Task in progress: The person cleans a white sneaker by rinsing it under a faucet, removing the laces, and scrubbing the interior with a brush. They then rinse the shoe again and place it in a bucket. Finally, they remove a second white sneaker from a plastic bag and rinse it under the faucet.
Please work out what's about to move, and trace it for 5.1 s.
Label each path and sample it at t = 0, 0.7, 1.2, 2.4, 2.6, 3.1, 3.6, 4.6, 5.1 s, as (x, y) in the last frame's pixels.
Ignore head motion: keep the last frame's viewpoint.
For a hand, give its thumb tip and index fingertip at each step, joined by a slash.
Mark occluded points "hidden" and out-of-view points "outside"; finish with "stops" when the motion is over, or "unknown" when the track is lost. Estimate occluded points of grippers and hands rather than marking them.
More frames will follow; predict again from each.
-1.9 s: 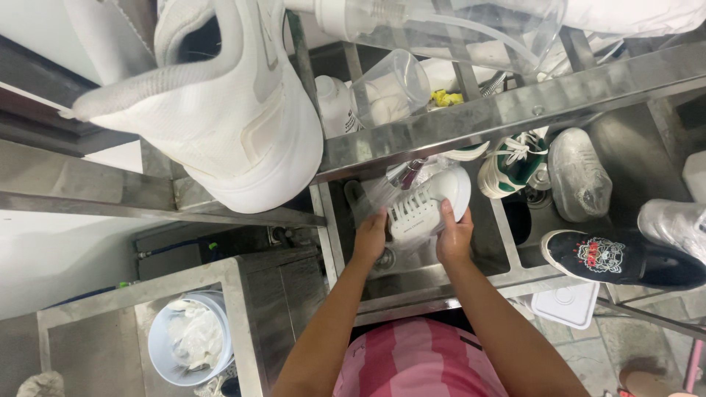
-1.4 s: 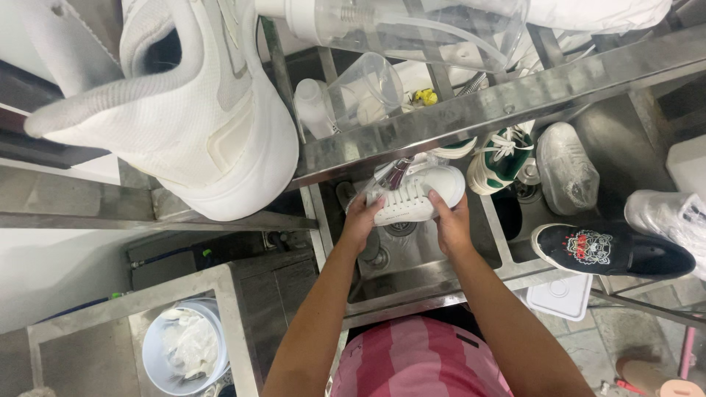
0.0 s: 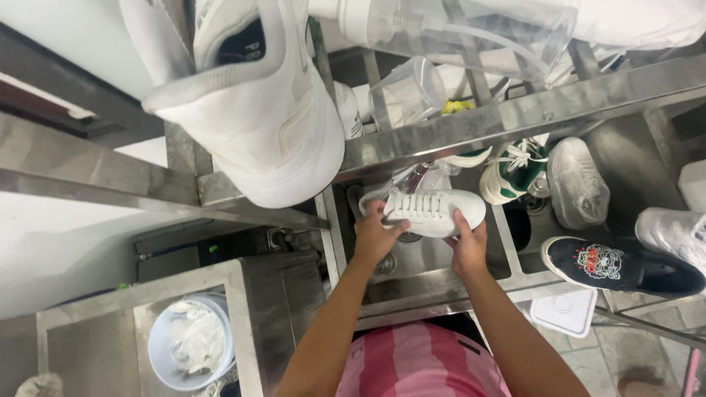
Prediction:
white low-top sneaker: (426, 212) (389, 217) (388, 215) (451, 229) (447, 229) (447, 226) (443, 218) (351, 303) (349, 302)
white shoelace: (417, 204) (375, 210) (388, 213) (438, 230) (436, 228) (425, 230) (425, 200) (353, 310) (350, 307)
left hand: (407, 222)/(384, 206) (373, 230)/(371, 228) (379, 256)/(376, 239) (403, 248)/(404, 243) (398, 247)/(401, 243) (378, 229)/(380, 227) (419, 230)/(427, 232) (342, 300)/(337, 285) (329, 306)/(325, 284)
right hand: (459, 213)/(467, 206) (396, 208)/(407, 197) (432, 180)/(405, 178) (480, 225)/(480, 212) (478, 223)/(476, 210) (460, 227)/(476, 211) (440, 240)/(473, 211) (496, 122)/(504, 101) (508, 101)/(519, 88)

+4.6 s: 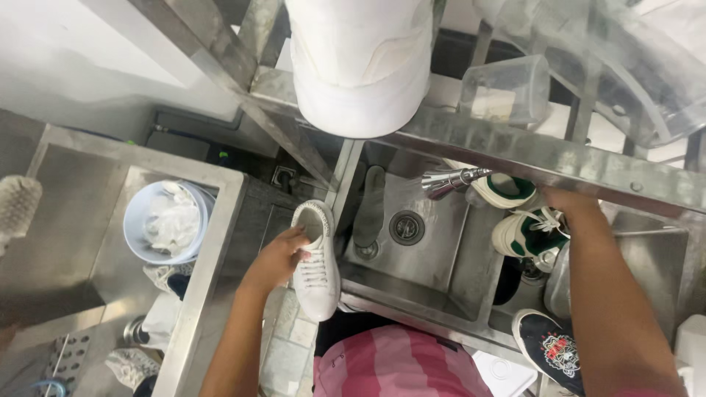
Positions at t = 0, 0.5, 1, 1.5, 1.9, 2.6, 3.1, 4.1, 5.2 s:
white low-top sneaker: (316, 261) (314, 259) (310, 262) (309, 262) (297, 265) (290, 264) (290, 266) (288, 264) (281, 266)
white shoelace: (313, 268) (313, 264) (306, 264) (306, 267) (296, 265) (292, 259) (295, 257) (294, 256) (280, 256)
left hand: (309, 254)/(312, 240) (295, 252)/(302, 232) (300, 226)/(289, 219) (306, 245)/(303, 246) (289, 209)/(294, 214) (281, 211)/(288, 212) (283, 242)/(291, 232) (289, 239)/(295, 229) (251, 222)/(250, 209)
right hand: (535, 178)/(554, 164) (558, 166)/(575, 160) (499, 218)/(504, 217) (310, 264)/(305, 245) (301, 267)/(299, 250) (298, 240)/(298, 233) (309, 233)/(307, 231) (306, 250)/(308, 247) (300, 218)/(300, 218)

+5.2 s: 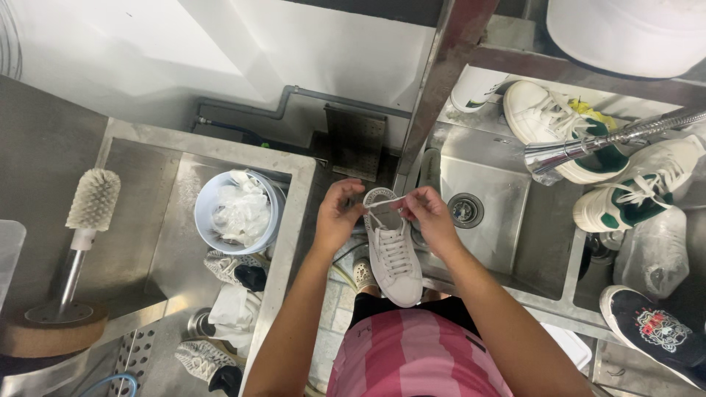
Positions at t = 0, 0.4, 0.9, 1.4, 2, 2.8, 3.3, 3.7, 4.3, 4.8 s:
white low-top sneaker: (393, 248) (393, 250) (393, 250) (400, 256) (403, 245) stops
white shoelace: (390, 238) (395, 252) (396, 250) (392, 246) (398, 232) (405, 243) (408, 245) (409, 230) (409, 240) (409, 242)
left hand: (360, 205)/(361, 191) (387, 222)/(377, 224) (381, 234)/(379, 230) (339, 234)/(340, 238) (413, 265)/(387, 256) (401, 254)/(392, 251) (408, 256)/(399, 260) (400, 245)/(396, 234) (406, 254)/(404, 239) (411, 255)/(409, 253)
right hand: (405, 200)/(404, 200) (395, 226)/(392, 222) (394, 230)/(392, 221) (403, 227)/(397, 230) (416, 209)/(417, 197) (413, 242)/(410, 232) (412, 241)/(420, 230) (423, 189)/(420, 198) (420, 263)/(392, 228) (418, 260)/(395, 229)

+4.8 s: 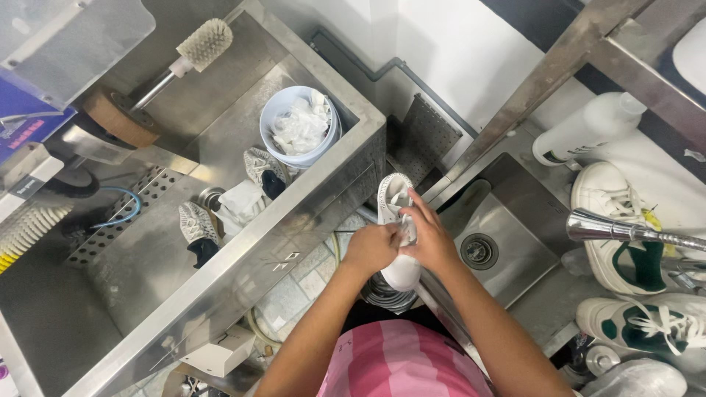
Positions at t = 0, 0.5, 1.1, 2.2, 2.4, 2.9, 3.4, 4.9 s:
white shoelace: (405, 230) (399, 234) (390, 256) (410, 246) (408, 244) (410, 236) (414, 237) (394, 262)
left hand: (400, 242)/(398, 240) (387, 235)/(380, 223) (369, 307)/(361, 309) (404, 250)/(406, 235) (402, 255)/(399, 239) (408, 249)/(399, 244) (405, 234)/(391, 233) (356, 296)/(351, 300)
right hand: (401, 252)/(401, 215) (397, 257)/(399, 214) (399, 252)/(400, 207) (409, 249)/(413, 242) (403, 255)/(410, 234) (407, 246)/(423, 218) stops

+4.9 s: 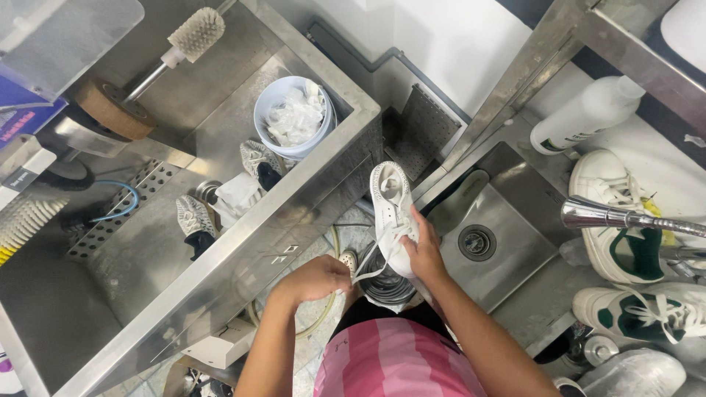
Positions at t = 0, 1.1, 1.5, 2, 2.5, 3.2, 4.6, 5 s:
white low-top sneaker: (394, 218) (397, 229) (399, 218) (398, 215) (398, 215) (390, 218) (383, 207) (393, 217)
white shoelace: (385, 251) (442, 219) (405, 229) (408, 227) (406, 229) (398, 234) (388, 286) (408, 225)
left hand: (347, 286)/(343, 291) (418, 161)/(434, 157) (390, 233)/(393, 224) (397, 229)/(395, 221) (398, 225)/(388, 227) (392, 227)/(380, 228) (410, 278)/(419, 278) (385, 244)/(389, 231)
right hand: (404, 238)/(416, 207) (403, 246)/(414, 214) (418, 223)/(418, 211) (395, 248)/(419, 211) (395, 246)/(420, 213) (384, 248)/(412, 214) (379, 241)/(406, 210) (398, 248)/(419, 220)

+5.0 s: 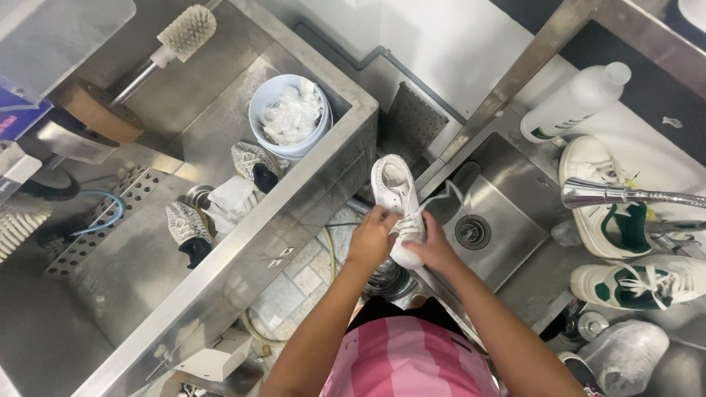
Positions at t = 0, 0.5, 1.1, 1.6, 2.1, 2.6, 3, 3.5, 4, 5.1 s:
white low-top sneaker: (399, 211) (391, 208) (396, 206) (396, 205) (399, 202) (398, 202) (393, 190) (398, 202) stops
white shoelace: (417, 216) (422, 215) (412, 233) (407, 248) (406, 236) (401, 302) (488, 241) (450, 196) (450, 198) (425, 224)
left hand: (395, 236)/(399, 223) (406, 248)/(398, 242) (399, 272)/(393, 279) (399, 296)/(386, 302) (398, 266)/(389, 273) outside (455, 214)/(461, 199) (403, 247)/(408, 224) (406, 232)/(406, 223) (416, 257)/(406, 258)
right hand: (405, 242)/(422, 213) (390, 242)/(421, 209) (389, 245)/(423, 207) (386, 246)/(420, 207) (390, 247)/(427, 207) (386, 245)/(428, 205) (419, 231)/(415, 214) (391, 254)/(427, 213) (391, 251)/(425, 214) (406, 246)/(430, 212)

